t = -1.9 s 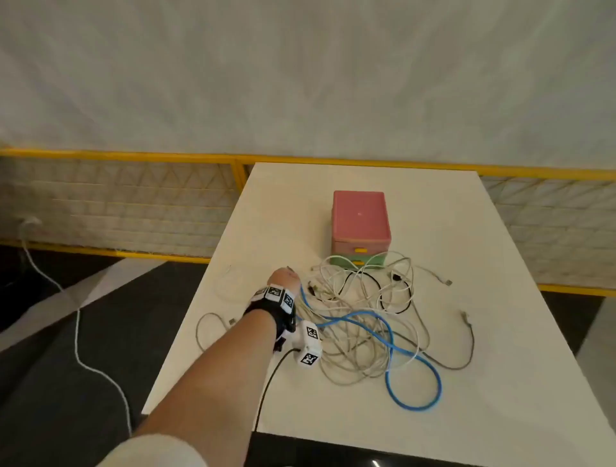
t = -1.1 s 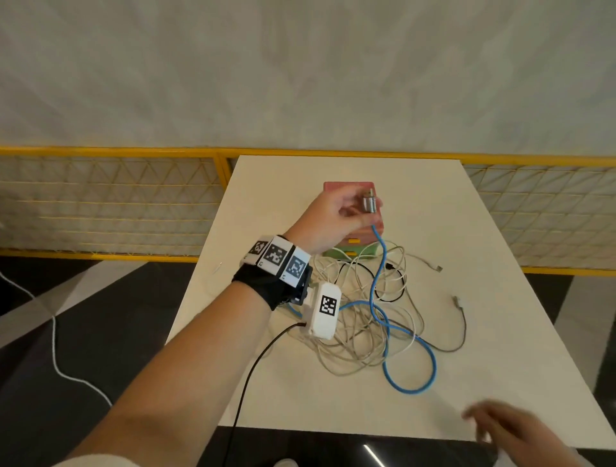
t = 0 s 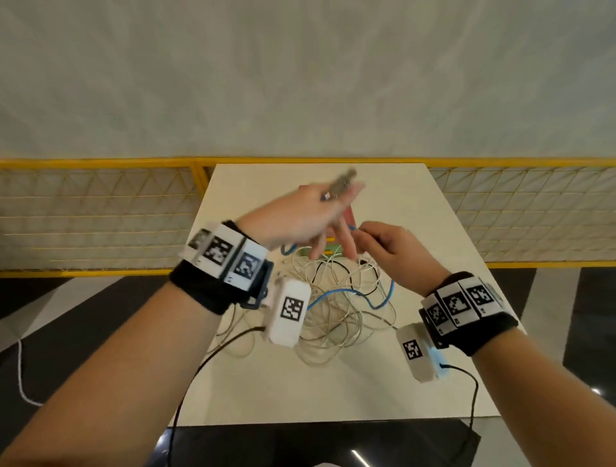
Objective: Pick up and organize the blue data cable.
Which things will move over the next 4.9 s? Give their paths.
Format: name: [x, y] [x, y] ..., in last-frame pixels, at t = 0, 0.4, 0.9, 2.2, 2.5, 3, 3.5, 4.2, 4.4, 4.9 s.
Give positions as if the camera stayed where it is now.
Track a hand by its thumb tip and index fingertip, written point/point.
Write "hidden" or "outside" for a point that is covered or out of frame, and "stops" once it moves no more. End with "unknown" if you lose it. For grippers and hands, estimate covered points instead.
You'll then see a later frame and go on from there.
blue data cable: [377, 304] [375, 260] [319, 294] [359, 361] [351, 320] [332, 312] [336, 318] [359, 304] [355, 303] [331, 311]
gray data cable: [377, 317] [377, 317] [377, 317] [377, 317] [377, 317] [377, 317] [397, 321] [387, 298] [381, 294] [361, 259]
left hand: [362, 186]/[369, 194] [330, 131]/[336, 143] [344, 200]/[348, 218] [392, 198]/[405, 220] [309, 119]/[327, 143] [375, 230]/[383, 241] [367, 233]/[366, 247] [369, 217]/[388, 236] [375, 210]/[383, 234] [293, 99]/[330, 135]
right hand: [355, 233]/[351, 250] [374, 220]/[374, 243] [355, 198]/[353, 216] [359, 232]/[342, 250] [345, 319]/[345, 328] [427, 323]/[422, 317] [420, 304]/[417, 293] [375, 275]/[377, 262] [376, 268]/[366, 261] [372, 282]/[373, 299]

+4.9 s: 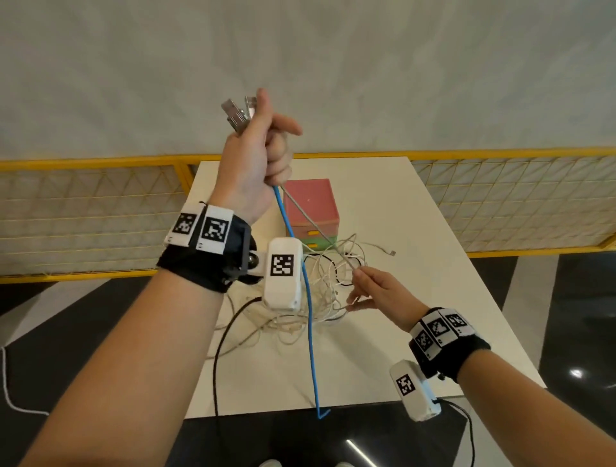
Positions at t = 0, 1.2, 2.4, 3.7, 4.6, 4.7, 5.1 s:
blue data cable: [309, 299] [288, 365] [276, 371] [330, 371] [294, 355] [290, 354] [242, 348]
gray data cable: [332, 246] [218, 191] [338, 209] outside [273, 442] [271, 433] [212, 353]
left hand: [265, 93]/[301, 128] [346, 197]/[336, 227] [337, 201]/[336, 211] [334, 186]/[367, 233] [275, 185]/[277, 212] [256, 171]/[271, 194] [192, 171]/[215, 206]
right hand: [353, 271]/[354, 287] [342, 208]/[340, 225] [354, 204]/[349, 224] [294, 302]/[285, 317] [280, 290]/[280, 314] [273, 299]/[275, 321] [273, 371]/[248, 351]

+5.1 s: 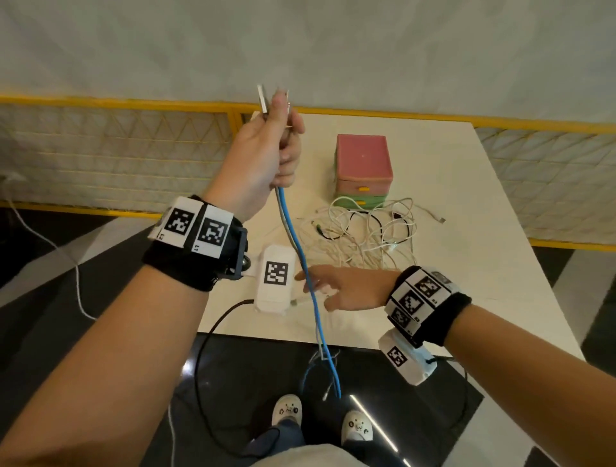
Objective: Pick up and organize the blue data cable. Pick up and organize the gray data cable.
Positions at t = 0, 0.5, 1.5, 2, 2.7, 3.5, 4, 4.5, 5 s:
blue data cable: [306, 270] [276, 267] [316, 257] [316, 237] [298, 233] [285, 204] [296, 306] [301, 293] [292, 198]
gray data cable: [296, 255] [273, 270] [314, 257] [314, 237] [297, 233] [283, 202] [288, 309] [298, 298] [290, 196]
white data cable: hidden [331, 266] [342, 232] [340, 215] [374, 189] [346, 163] [378, 169] [386, 154] [356, 130]
left hand: [279, 94]/[297, 132] [308, 196]/[286, 201] [348, 184]/[359, 203] [314, 130]/[319, 164] [348, 147]/[364, 144] [280, 41]/[291, 79] [368, 121]/[374, 90] [350, 118]/[355, 130] [282, 28]/[289, 53]
right hand: [321, 303]/[299, 283] [324, 295]/[316, 292] [341, 213]/[334, 226] [344, 215]/[341, 230] [357, 164]/[359, 180] [368, 222]/[366, 233] [375, 172]/[363, 179] [391, 164]/[385, 184] [396, 183]/[391, 199]

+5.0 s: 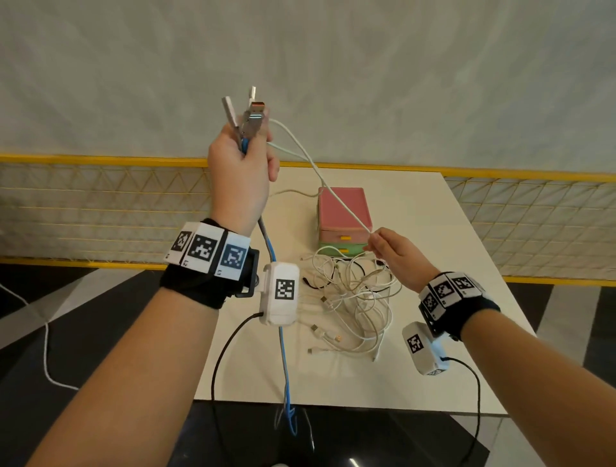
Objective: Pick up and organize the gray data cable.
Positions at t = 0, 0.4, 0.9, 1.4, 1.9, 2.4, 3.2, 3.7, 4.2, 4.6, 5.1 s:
blue data cable: [273, 258] [280, 263] [281, 271] [290, 285] [326, 320] [389, 360] [368, 337] [356, 319] [357, 322] [307, 313] [268, 297]
gray data cable: [271, 256] [274, 348] [279, 270] [288, 284] [321, 315] [384, 371] [357, 352] [351, 335] [349, 332] [314, 332] [264, 298]
white data cable: [332, 193] [361, 204] [378, 185] [341, 342] [368, 360] [387, 401] [354, 374] [341, 350] [340, 342] [324, 360] hidden
left hand: [262, 114]/[268, 134] [310, 144]/[311, 171] [338, 169]/[330, 199] [315, 153]/[337, 208] [362, 187]/[406, 194] [359, 185]/[382, 182] [393, 216]/[410, 247] [370, 205]/[361, 158] [370, 208]/[388, 211] [292, 159]/[288, 201] [272, 208]/[269, 232]
right hand: [373, 236]/[370, 251] [368, 206]/[357, 208] [378, 200]/[368, 197] [344, 297]/[350, 316] [333, 253]/[319, 258] [359, 261]/[344, 278] [358, 246]/[350, 267] [340, 229]/[339, 253] [339, 233]/[339, 252] [305, 303]/[302, 308] [313, 289]/[309, 285]

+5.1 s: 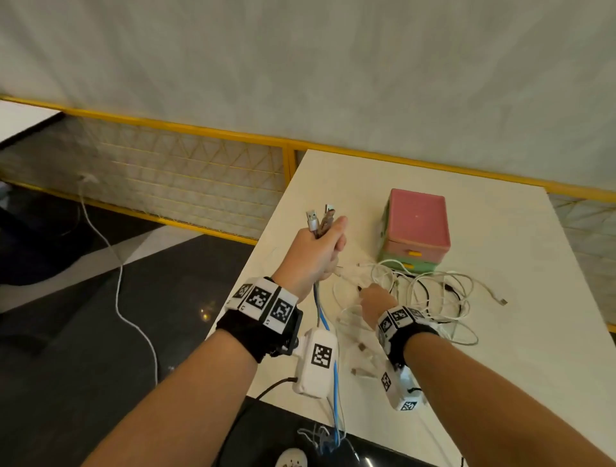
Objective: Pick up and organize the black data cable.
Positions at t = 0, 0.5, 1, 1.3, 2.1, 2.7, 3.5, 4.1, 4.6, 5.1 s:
blue data cable: [324, 320] [328, 310] [347, 317] [369, 319] [351, 291] [342, 390] [343, 323] [369, 370] [365, 339] [334, 377]
gray data cable: [320, 320] [324, 310] [344, 316] [366, 318] [349, 288] [346, 292] [339, 321] [370, 391] [364, 322] [330, 373]
white data cable: hidden hidden hidden hidden [360, 289] [357, 294] [350, 458] hidden hidden hidden
black data cable: [424, 287] [417, 286] [402, 287] [416, 294] [414, 225] [454, 231] [373, 342] [381, 379] [370, 314] [345, 371]
left hand: [344, 218]/[337, 247] [349, 215]/[360, 240] [394, 236]/[388, 254] [419, 227]/[421, 237] [376, 144]/[373, 187] [427, 180]/[418, 200] [413, 159]/[419, 245] [397, 146]/[416, 246] [371, 142]/[379, 243] [388, 231]/[397, 301]
right hand: [367, 303]/[362, 296] [368, 293]/[364, 288] [394, 254]/[386, 252] [412, 258]/[398, 259] [414, 225]/[409, 244] [450, 210]/[436, 227] [425, 295]/[413, 281] [368, 295]/[360, 318] [361, 306]/[356, 316] [371, 401]/[342, 358]

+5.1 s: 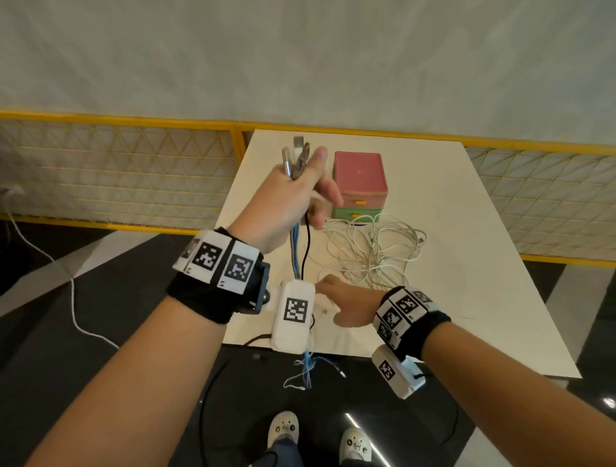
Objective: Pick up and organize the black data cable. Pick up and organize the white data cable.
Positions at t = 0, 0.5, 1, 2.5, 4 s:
blue data cable: [296, 270] [295, 291] [308, 300] [285, 229] [288, 226]
gray data cable: [294, 268] [293, 291] [311, 297] [281, 227] [291, 223]
black data cable: [304, 262] [311, 293] [317, 281] [298, 243] hidden
white data cable: hidden [362, 291] [358, 255] [375, 224] [375, 160]
left hand: [322, 149]/[335, 200] [319, 199]/[322, 241] [336, 220]/[347, 234] [290, 107]/[322, 144] [331, 122]/[323, 134]
right hand: [337, 317]/[310, 291] [358, 313]/[360, 308] [354, 268]/[362, 266] [400, 221]/[409, 235] [403, 163]/[421, 176]

